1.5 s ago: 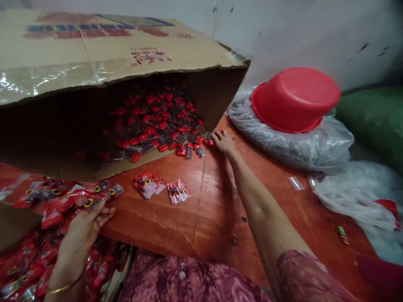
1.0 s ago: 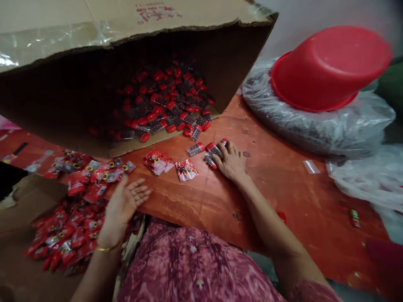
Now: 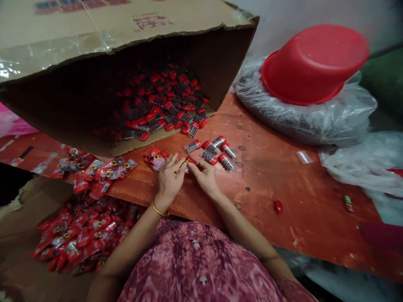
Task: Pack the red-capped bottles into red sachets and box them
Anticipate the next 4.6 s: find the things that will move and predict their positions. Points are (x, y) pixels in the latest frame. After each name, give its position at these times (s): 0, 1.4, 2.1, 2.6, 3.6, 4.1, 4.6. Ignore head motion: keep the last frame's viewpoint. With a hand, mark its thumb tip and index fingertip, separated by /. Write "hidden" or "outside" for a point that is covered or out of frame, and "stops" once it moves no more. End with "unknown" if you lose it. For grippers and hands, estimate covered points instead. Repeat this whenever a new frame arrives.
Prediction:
red-capped bottle: (210, 157) (210, 157) (214, 169) (216, 170) (209, 187) stops
red printed sachet: (188, 164) (189, 163) (189, 164) (187, 164) (189, 169) (191, 171) (191, 171)
left hand: (184, 165)/(184, 157) (193, 163)/(186, 172) (189, 162)/(183, 169) (187, 161)/(183, 168) unknown
right hand: (188, 163)/(188, 166) (207, 162)/(205, 165) (209, 171)/(220, 168) (215, 175)/(210, 170) (207, 192)/(202, 190) stops

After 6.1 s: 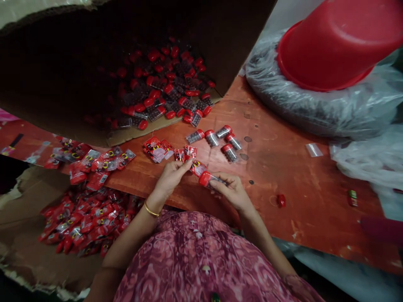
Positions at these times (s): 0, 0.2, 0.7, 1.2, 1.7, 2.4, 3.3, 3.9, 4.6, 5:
red-capped bottle: (213, 180) (213, 179) (210, 175) (207, 168) (205, 166) hidden hidden hidden hidden hidden
red-capped bottle: (229, 153) (229, 153) (229, 153) (229, 153) (229, 153) (222, 151) (226, 155) (225, 155) (216, 173) (211, 169)
red printed sachet: hidden hidden hidden hidden hidden (188, 156) (201, 152) (193, 156) (200, 158) (194, 157)
left hand: (196, 160)/(193, 171) (198, 163)/(192, 175) (206, 170)/(204, 170) (204, 166)/(203, 167) (204, 163)/(205, 170) (188, 160)/(187, 152) (198, 156)/(197, 156) (198, 154)/(193, 160) (202, 155)/(199, 163) (201, 156)/(198, 160)
right hand: (209, 182)/(205, 182) (207, 180)/(206, 181) (208, 177)/(205, 177) (209, 169)/(206, 170) (203, 172)/(206, 171) (218, 157)/(222, 147) (202, 156)/(204, 166) (220, 157)/(224, 153) (214, 174)/(216, 173) (213, 170)/(212, 170)

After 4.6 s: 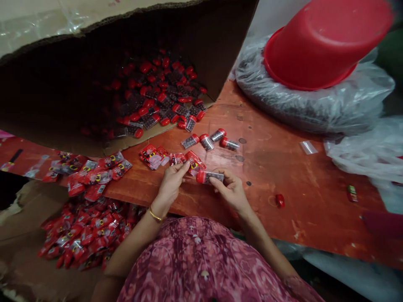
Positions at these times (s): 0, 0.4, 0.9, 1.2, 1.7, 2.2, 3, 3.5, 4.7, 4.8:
red-capped bottle: (210, 178) (205, 174) (197, 171) (196, 168) (190, 165) (187, 167) (141, 169) (119, 170) stops
red printed sachet: (195, 164) (188, 162) (182, 158) (182, 158) (185, 156) (178, 160) (137, 166) (117, 170) stops
left hand: (195, 160)/(193, 168) (194, 161)/(192, 165) (189, 160)/(195, 168) (195, 163)/(198, 171) (196, 164)/(198, 169) (190, 163)/(194, 170) (105, 169)/(127, 164) (182, 165)/(184, 160) (186, 160)/(182, 165) (183, 157)/(180, 163)
right hand: (209, 178)/(211, 177) (207, 174)/(207, 174) (199, 174)/(196, 175) (197, 172)/(195, 174) (193, 175)/(190, 182) (191, 177)/(188, 178) (206, 152)/(203, 146) (205, 150)/(209, 140) (190, 161)/(186, 168) (196, 153)/(192, 157)

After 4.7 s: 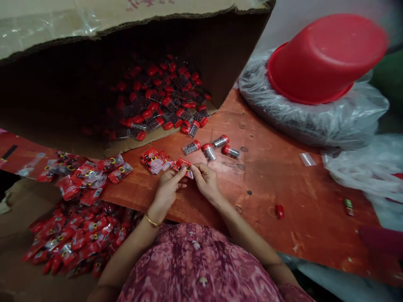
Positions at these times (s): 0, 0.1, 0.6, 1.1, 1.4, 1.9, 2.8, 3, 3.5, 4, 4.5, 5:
red-capped bottle: (208, 152) (208, 152) (210, 164) (207, 185) (203, 180) (192, 175) (129, 173) hidden hidden hidden hidden hidden
red-capped bottle: (230, 152) (230, 152) (230, 152) (230, 152) (230, 152) (230, 152) (230, 152) (232, 152) (223, 159) (227, 160) (227, 160) (215, 180)
red printed sachet: (184, 168) (185, 167) (184, 167) (188, 170) (184, 170) (178, 169) (120, 171) hidden hidden hidden hidden hidden
red printed sachet: hidden hidden hidden hidden hidden hidden (178, 171) (178, 171) (181, 168) (191, 163) (189, 167) (191, 166)
left hand: (190, 166)/(185, 171) (187, 164)/(183, 169) (183, 163)/(182, 168) (192, 167)/(190, 172) (194, 170)/(190, 170) (193, 169)/(192, 167) (124, 163)/(132, 166) (104, 162)/(126, 164) (180, 171)/(182, 167) (189, 167)/(185, 160) (192, 166)/(187, 170) (192, 165)/(187, 170)
right hand: (193, 167)/(189, 174) (200, 159)/(194, 163) (210, 168)/(207, 167) (206, 187)/(206, 188) (205, 183)/(204, 186) (192, 179)/(190, 181) (208, 157)/(213, 151) (230, 154)/(229, 149) (212, 167)/(211, 162) (193, 166)/(194, 175) (207, 162)/(202, 166) (214, 182)/(215, 180)

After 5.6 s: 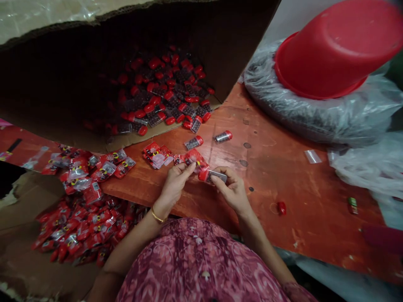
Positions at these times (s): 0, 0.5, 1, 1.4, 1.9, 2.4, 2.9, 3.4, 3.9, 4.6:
red-capped bottle: (213, 175) (215, 170) (205, 166) (217, 176) (215, 180) (212, 184) (213, 185) (212, 182) (198, 169) (194, 168)
red printed sachet: (196, 162) (185, 162) (193, 165) (193, 165) (190, 165) (193, 166) (191, 167) (194, 169) (192, 162) (190, 164)
left hand: (201, 163)/(200, 168) (200, 171)/(195, 171) (198, 168)/(196, 167) (193, 163)/(188, 166) (195, 161)/(191, 166) (199, 166)/(196, 167) (197, 164)/(193, 163) (201, 169)/(198, 169) (203, 170)/(196, 167) (202, 169)/(201, 175)
right hand: (210, 177)/(212, 176) (217, 170)/(215, 171) (206, 166)/(207, 166) (219, 177)/(219, 176) (217, 182)/(217, 181) (211, 185)/(212, 185) (213, 185)/(213, 185) (213, 181)/(212, 182) (205, 174)/(201, 178) (194, 177)/(202, 183)

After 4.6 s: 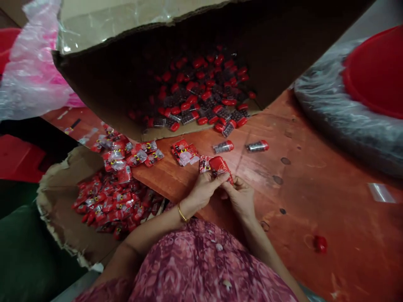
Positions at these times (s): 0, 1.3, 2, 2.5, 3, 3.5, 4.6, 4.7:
red-capped bottle: (223, 148) (233, 167) (240, 169) (242, 167) (241, 174) (236, 191) (223, 176) (224, 173)
red printed sachet: (204, 164) (209, 165) (218, 165) (210, 164) (211, 163) (223, 169) (214, 160) (215, 159)
left hand: (233, 175)/(229, 181) (209, 169)/(213, 165) (218, 166)/(216, 166) (212, 161)/(205, 167) (215, 161)/(208, 166) (224, 168)/(218, 175) (224, 166)/(219, 169) (225, 167)/(221, 168)
right hand: (221, 181)/(227, 189) (233, 172)/(235, 162) (224, 167)/(221, 178) (228, 169)/(230, 167) (241, 178)/(241, 170) (236, 190)/(229, 189) (231, 184)/(228, 183) (232, 183)/(229, 183)

